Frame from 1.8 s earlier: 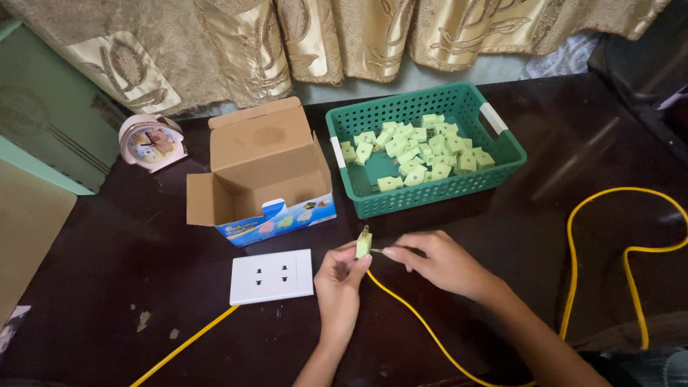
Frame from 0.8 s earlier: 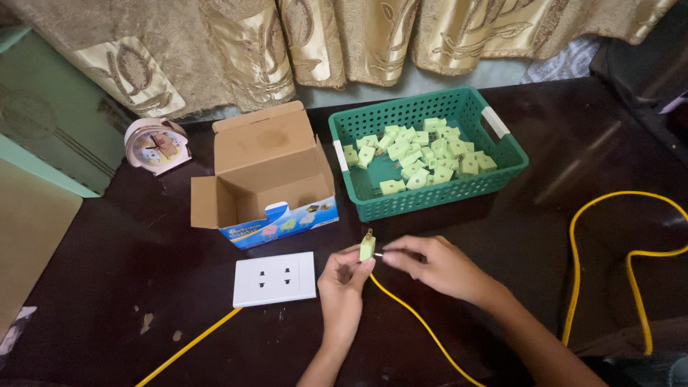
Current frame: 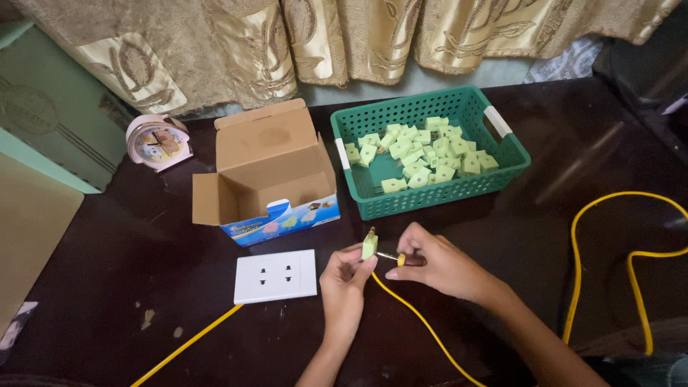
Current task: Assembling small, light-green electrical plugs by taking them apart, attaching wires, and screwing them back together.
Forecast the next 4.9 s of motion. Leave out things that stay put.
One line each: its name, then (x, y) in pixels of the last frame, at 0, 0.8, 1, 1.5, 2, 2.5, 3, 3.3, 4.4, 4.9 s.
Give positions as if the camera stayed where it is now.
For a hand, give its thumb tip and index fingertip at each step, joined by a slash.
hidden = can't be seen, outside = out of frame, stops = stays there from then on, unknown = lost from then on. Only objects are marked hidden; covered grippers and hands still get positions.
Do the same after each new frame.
light-green plug on a yellow cable: (370, 246) (369, 247) (369, 247) (369, 247) (368, 247) (366, 245) (361, 242) (361, 242) (356, 241) (335, 264)
maroon and yellow screwdriver: (413, 261) (413, 260) (413, 257) (413, 259) (411, 260) (414, 271) (441, 231) (441, 227) stops
left hand: (373, 260)/(365, 254) (373, 260)/(364, 254) (372, 260)/(364, 254) (373, 260)/(364, 254) (371, 260)/(365, 254) (368, 259)/(362, 254) (367, 255)/(345, 235) (368, 254)/(347, 232) (366, 253)/(340, 225) (341, 275)/(318, 234)
right hand: (389, 277)/(404, 256) (388, 271)/(405, 263) (389, 260)/(402, 266) (388, 270)/(404, 261) (390, 259)/(402, 272) (390, 251)/(404, 280) (418, 236)/(426, 236) (422, 234)/(430, 225) (361, 287)/(351, 319) (346, 263)/(338, 257)

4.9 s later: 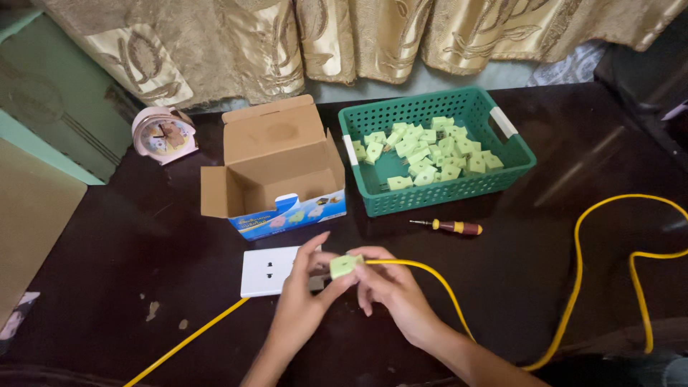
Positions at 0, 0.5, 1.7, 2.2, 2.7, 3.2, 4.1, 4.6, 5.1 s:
light-green plug on a yellow cable: (345, 266) (299, 263) stops
left hand: (351, 277)/(329, 235) (295, 305)/(251, 250) (295, 300)/(259, 246) stops
right hand: (357, 265)/(348, 258) (295, 270)/(301, 263) (289, 273)/(297, 261) (287, 272)/(291, 261) stops

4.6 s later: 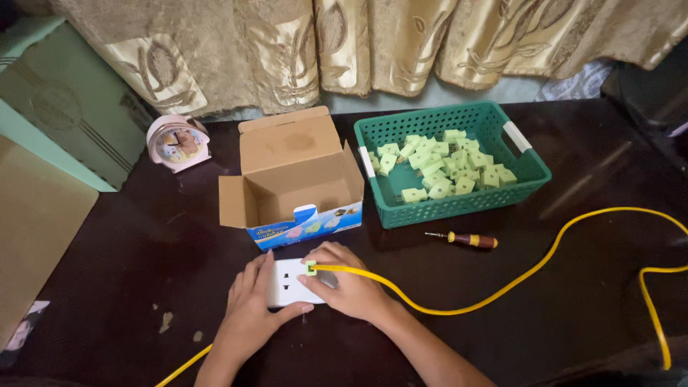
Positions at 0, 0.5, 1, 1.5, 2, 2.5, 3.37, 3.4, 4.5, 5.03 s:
light-green plug on a yellow cable: (311, 268) (311, 268) (310, 268) (310, 268) (310, 268) (322, 254) (311, 269) stops
right hand: (302, 279)/(307, 270) (300, 279)/(306, 270) (299, 279)/(306, 270) (300, 280)/(305, 269) (303, 279)/(307, 267) (316, 260)/(310, 256) (304, 284)/(303, 267) (303, 284)/(304, 267) (303, 286)/(302, 267) (302, 285)/(298, 267)

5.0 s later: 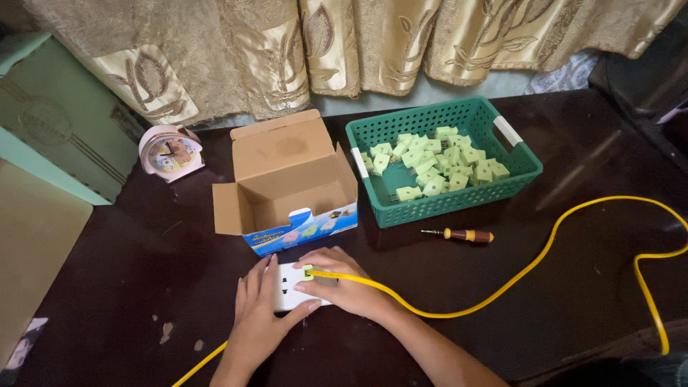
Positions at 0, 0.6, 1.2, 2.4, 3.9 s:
light-green plug on a yellow cable: (307, 272) (308, 273) (307, 272) (307, 271) (361, 269)
left hand: (312, 305)/(276, 258) (313, 306)/(275, 258) (313, 303)/(276, 258) (313, 305)/(276, 258) (365, 285)/(359, 261)
right hand: (300, 289)/(295, 271) (299, 285)/(296, 271) (300, 283)/(295, 268) (300, 283)/(295, 267) (373, 265)/(363, 260)

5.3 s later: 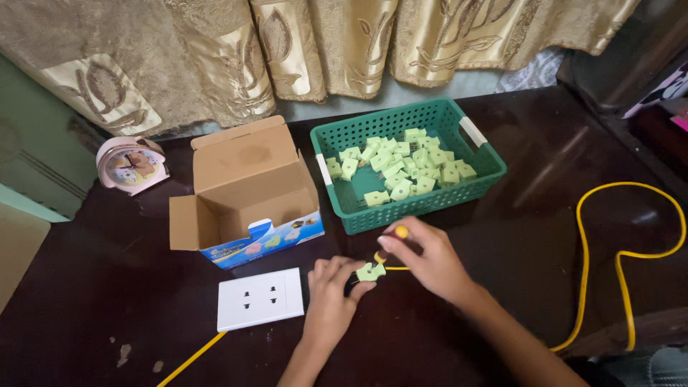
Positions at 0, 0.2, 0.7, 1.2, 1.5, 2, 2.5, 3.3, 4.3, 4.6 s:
maroon and yellow screwdriver: (388, 246) (384, 249) (381, 250) (376, 251) (374, 253) (371, 249) (376, 251) stops
right hand: (384, 242)/(385, 242) (378, 243)/(382, 244) (376, 247)/(382, 250) (371, 254)/(379, 242) (375, 249)/(370, 239) (377, 242)/(360, 228) (376, 243)/(375, 241) (372, 248)/(382, 244) (377, 240)/(388, 242) (384, 234)/(368, 236)

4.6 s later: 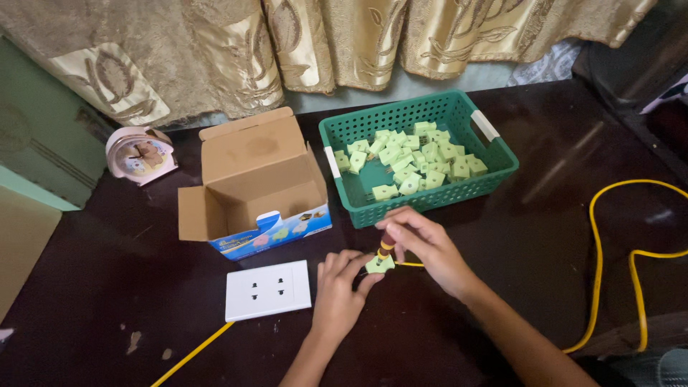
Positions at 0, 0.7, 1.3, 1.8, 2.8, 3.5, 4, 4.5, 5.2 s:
right hand: (393, 228)/(377, 230) (387, 235)/(394, 230) (392, 230)/(375, 215) (387, 236)/(389, 227) (387, 234)/(393, 229) (397, 223)/(382, 218) (387, 233)/(370, 222) (384, 237)/(376, 235) (382, 237)/(374, 227)

